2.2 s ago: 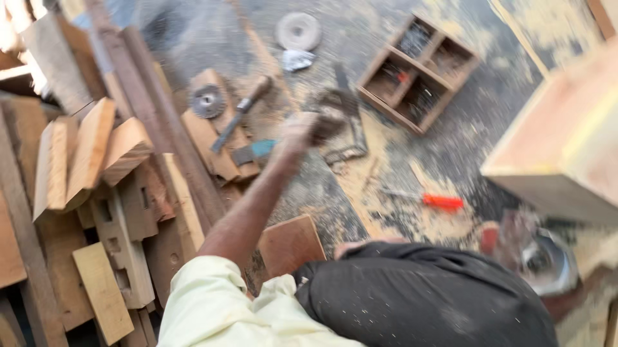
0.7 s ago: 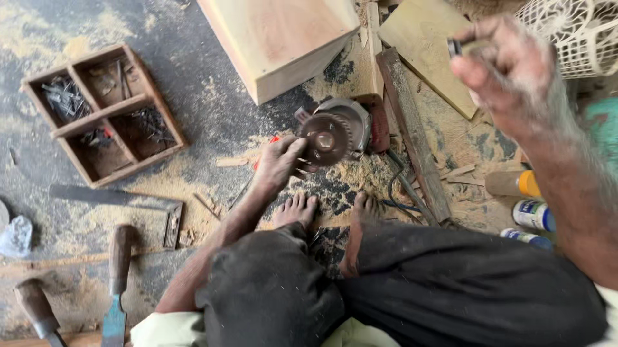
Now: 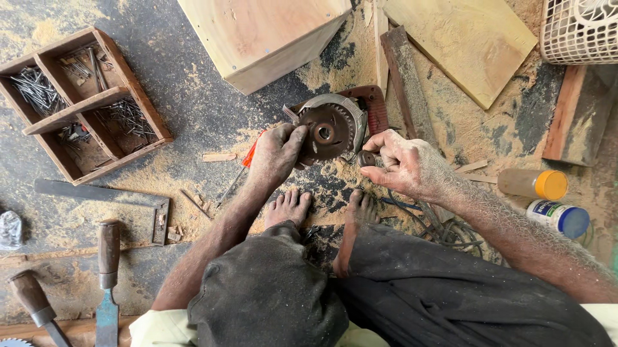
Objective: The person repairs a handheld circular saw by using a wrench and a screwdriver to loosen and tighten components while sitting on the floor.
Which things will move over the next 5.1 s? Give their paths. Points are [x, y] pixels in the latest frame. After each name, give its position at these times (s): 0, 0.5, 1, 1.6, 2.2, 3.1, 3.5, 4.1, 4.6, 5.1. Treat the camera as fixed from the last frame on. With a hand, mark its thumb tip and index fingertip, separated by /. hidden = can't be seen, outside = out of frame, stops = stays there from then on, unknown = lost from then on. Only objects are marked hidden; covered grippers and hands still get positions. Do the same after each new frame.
round metal flange washer: [366, 159] [345, 141] [346, 121] [332, 132] [333, 133] stops
left hand: [304, 128]/[307, 136] [308, 126]/[309, 135] [308, 129]/[308, 135] [309, 125]/[306, 136] [312, 131]/[309, 129] [321, 141]/[323, 124] [314, 135]/[317, 121] [315, 138]/[317, 125] [324, 139]/[325, 125] [326, 148]/[329, 123]
right hand: [368, 173]/[382, 154] [344, 155]/[353, 126] [343, 137]/[352, 109] [332, 148]/[335, 119] [330, 147]/[341, 122] [329, 149]/[332, 121] [331, 150]/[339, 124] [334, 151]/[342, 123] [329, 149]/[347, 134] [334, 152]/[339, 123]

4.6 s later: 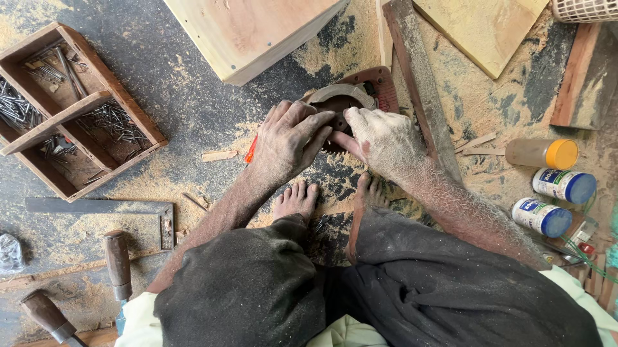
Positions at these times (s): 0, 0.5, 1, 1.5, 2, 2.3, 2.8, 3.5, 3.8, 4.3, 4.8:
red handheld circular saw: [353, 97] [353, 97] [353, 97] [353, 97] [357, 98] [358, 100] [363, 107] [369, 108] [369, 106] stops
left hand: [329, 130]/[329, 114] [331, 139]/[334, 111] [326, 125]/[330, 109] [329, 132]/[332, 108] [337, 137]/[332, 106] [333, 136]/[327, 104] [328, 135]/[330, 106] [327, 135]/[330, 102] [327, 132]/[330, 104] [322, 134]/[336, 109] [327, 128]/[340, 104]
right hand: [334, 139]/[354, 121] [340, 142]/[344, 110] [333, 138]/[355, 120] [344, 137]/[345, 107] [342, 134]/[343, 107] [355, 125]/[354, 104] [408, 120]/[405, 118] [412, 127]/[408, 119] [406, 128]/[402, 119] [408, 129]/[405, 121] [408, 131]/[404, 124]

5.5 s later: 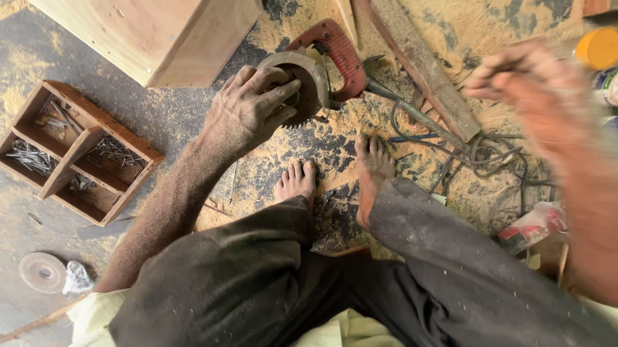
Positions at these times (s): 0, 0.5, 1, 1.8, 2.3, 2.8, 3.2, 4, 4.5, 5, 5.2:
red handheld circular saw: [315, 71] [314, 78] [318, 79] [288, 82] stops
rusty brown saw blade: [295, 95] [294, 99] [300, 101] [270, 108] [258, 110] [253, 116] [251, 122] stops
round metal flange washer: [292, 96] hidden hidden [277, 107] stops
small blade bolt: hidden hidden hidden [287, 99] [279, 100] [286, 100] [294, 97] [288, 99] [295, 101] [291, 103] [302, 100]
red-handled screwdriver: [237, 166] [237, 166] [237, 166] [237, 166] [237, 166] [237, 166] [237, 166] [243, 145] [220, 163] [161, 151] [142, 147]
left hand: [288, 111]/[294, 86] [285, 102]/[288, 82] [292, 102]/[291, 81] [239, 113]/[224, 100] [280, 107]/[286, 113] [286, 105]/[291, 105] [257, 109]/[270, 109] [253, 154]/[236, 145] [221, 150]/[225, 144] [165, 140]/[198, 129] [140, 146]/[184, 125]
right hand: [497, 74]/[492, 64] outside/[616, 153] [501, 223]/[489, 211] [292, 105]/[276, 82] [290, 107]/[268, 86] [293, 107]/[287, 96] [298, 102]/[296, 91] [289, 111]/[287, 91] [289, 112]/[293, 91] [294, 111]/[291, 100] [290, 111]/[300, 90]

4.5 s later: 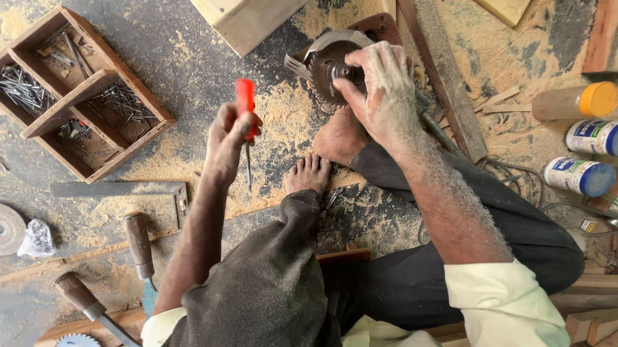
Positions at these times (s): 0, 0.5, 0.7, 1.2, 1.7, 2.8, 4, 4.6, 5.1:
red-handled screwdriver: [247, 127] [231, 87] [226, 73] [252, 40] [262, 35] [300, 38] [264, 38] [269, 39] [286, 39]
left hand: [249, 114]/[250, 110] [234, 76]/[257, 77] [221, 71]/[252, 66] [195, 40]/[270, 40] [212, 37]/[280, 35] [272, 51]/[324, 38] [223, 51]/[284, 34] [228, 48]/[286, 32] [250, 46]/[301, 31]

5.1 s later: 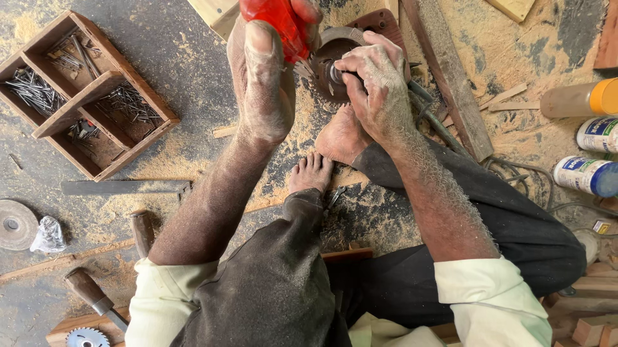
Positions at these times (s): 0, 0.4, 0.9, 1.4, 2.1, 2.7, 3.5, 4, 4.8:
red handheld circular saw: [353, 46] [353, 46] [353, 46] [353, 46] [354, 45] [393, 70] stops
red-handled screwdriver: [286, 37] [309, 33] [281, 27] [288, 89] [291, 92] [379, 43] [419, 34] [413, 52] [413, 68]
left hand: [250, 45]/[302, 29] [279, 40]/[315, 23] [303, 61]/[293, 19] [311, 83]/[297, 83] [314, 88]/[309, 87] [355, 32]/[386, 28] [414, 47]/[419, 45] [432, 71]/[427, 47] [432, 91]/[426, 64]
right hand: [345, 77]/[343, 66] [341, 77]/[338, 70] [347, 74]/[345, 65] [347, 77]/[345, 68] [341, 73]/[341, 68] [428, 93]/[430, 83] [334, 198]/[353, 199] [328, 189]/[338, 193] [332, 178]/[338, 173]

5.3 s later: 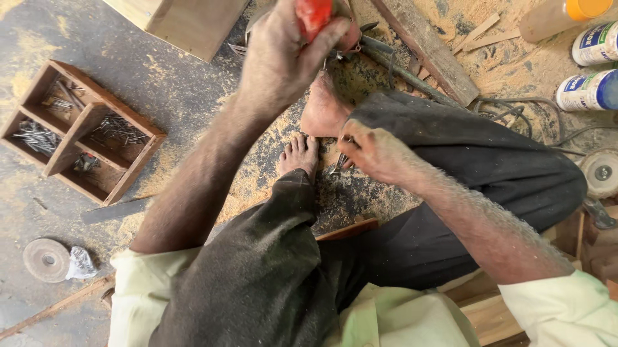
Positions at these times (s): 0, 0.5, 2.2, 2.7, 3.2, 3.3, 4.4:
red-handled screwdriver: [314, 19] hidden [349, 3] [363, 8] [364, 7] [366, 6] [354, 6]
small steel wrench: [340, 162] [348, 143] [331, 105] [318, 86] [322, 73] [323, 72] hidden
left hand: [341, 32]/[326, 8] outside [366, 15]/outside [374, 31]/outside [380, 21]/outside [381, 20]/outside [366, 7]/outside
right hand: [346, 148]/[347, 143] [347, 130]/[339, 98] [334, 109]/[323, 102] [326, 86]/[318, 78] [321, 68]/[318, 65] [321, 67]/[320, 63] [335, 55]/[339, 63]

